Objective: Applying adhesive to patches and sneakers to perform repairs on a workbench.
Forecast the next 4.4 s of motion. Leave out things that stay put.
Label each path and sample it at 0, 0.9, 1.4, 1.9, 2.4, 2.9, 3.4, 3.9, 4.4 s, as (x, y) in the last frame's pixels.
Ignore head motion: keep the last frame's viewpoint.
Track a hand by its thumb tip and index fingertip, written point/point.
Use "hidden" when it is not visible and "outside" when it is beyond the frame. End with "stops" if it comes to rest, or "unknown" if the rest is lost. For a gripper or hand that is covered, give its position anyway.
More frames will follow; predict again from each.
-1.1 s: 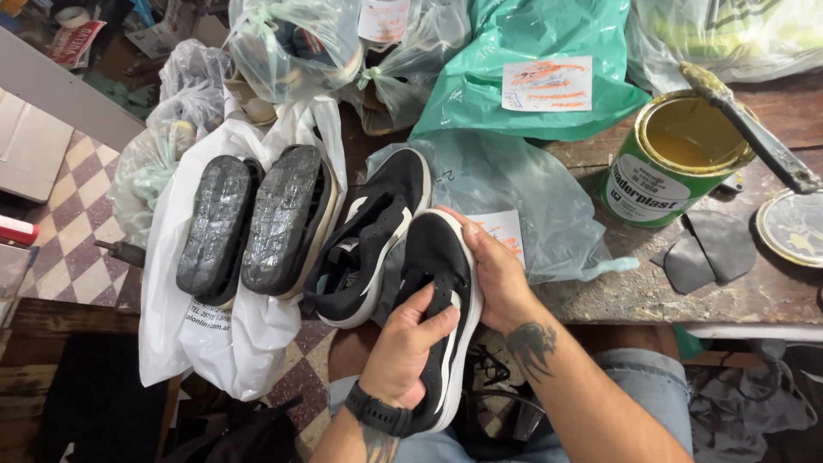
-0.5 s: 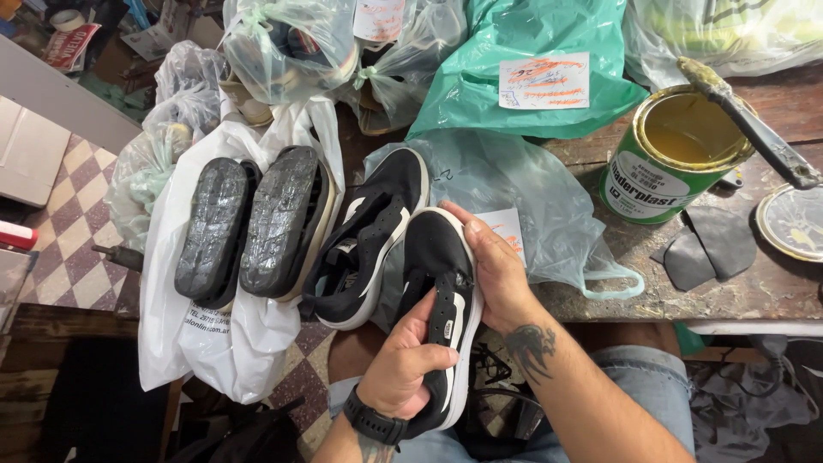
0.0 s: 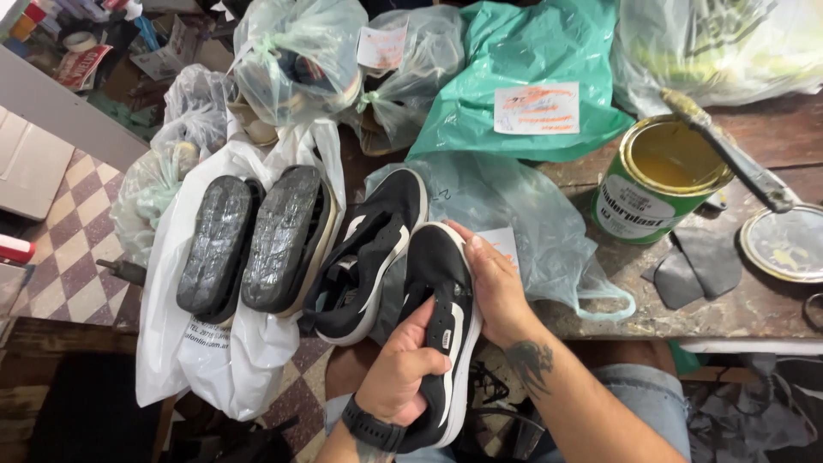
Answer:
black sneaker with white stripe: (437, 328) (448, 317) (458, 311) (458, 310) (456, 312) (446, 315) stops
black leather patch: hidden hidden hidden (436, 268) (468, 237) (698, 304) (588, 414) (608, 370) (655, 393)
left hand: (452, 362)/(470, 290) (438, 315)/(422, 323) (460, 364)/(429, 324) (446, 361)/(435, 311) (441, 337)/(439, 309) (429, 341)/(429, 316) (608, 430)/(603, 403) (570, 353)/(568, 345) (621, 390)/(629, 374)
right hand: (471, 238)/(445, 224) (494, 299)/(475, 263) (498, 292)/(471, 275) (447, 269)/(463, 270) (505, 230)/(501, 229) (706, 361)/(705, 363) unknown

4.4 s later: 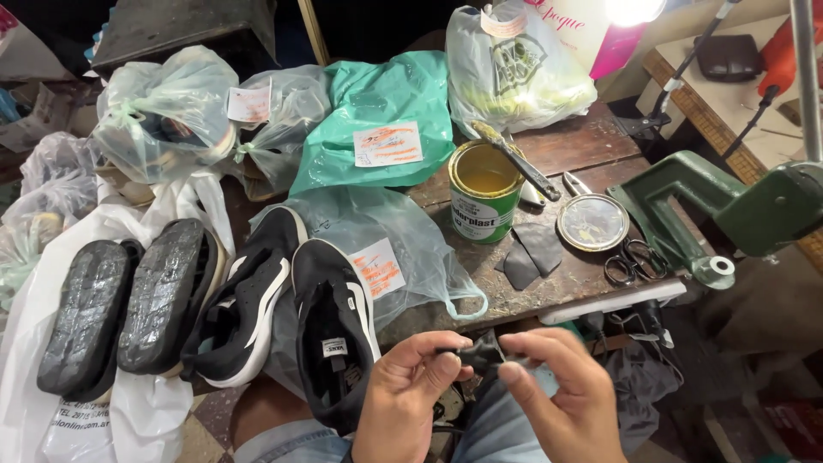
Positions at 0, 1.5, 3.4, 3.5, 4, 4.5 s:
black leather patch: (482, 352) (457, 378) (448, 398) (450, 396) (522, 285) (468, 273)
left hand: (457, 356)/(464, 343) (441, 409)/(427, 408) (444, 403)/(434, 397) (440, 392)/(430, 387) (342, 343)/(303, 302) (330, 336)/(300, 285)
right hand: (504, 366)/(503, 338) (527, 372)/(518, 340) unknown

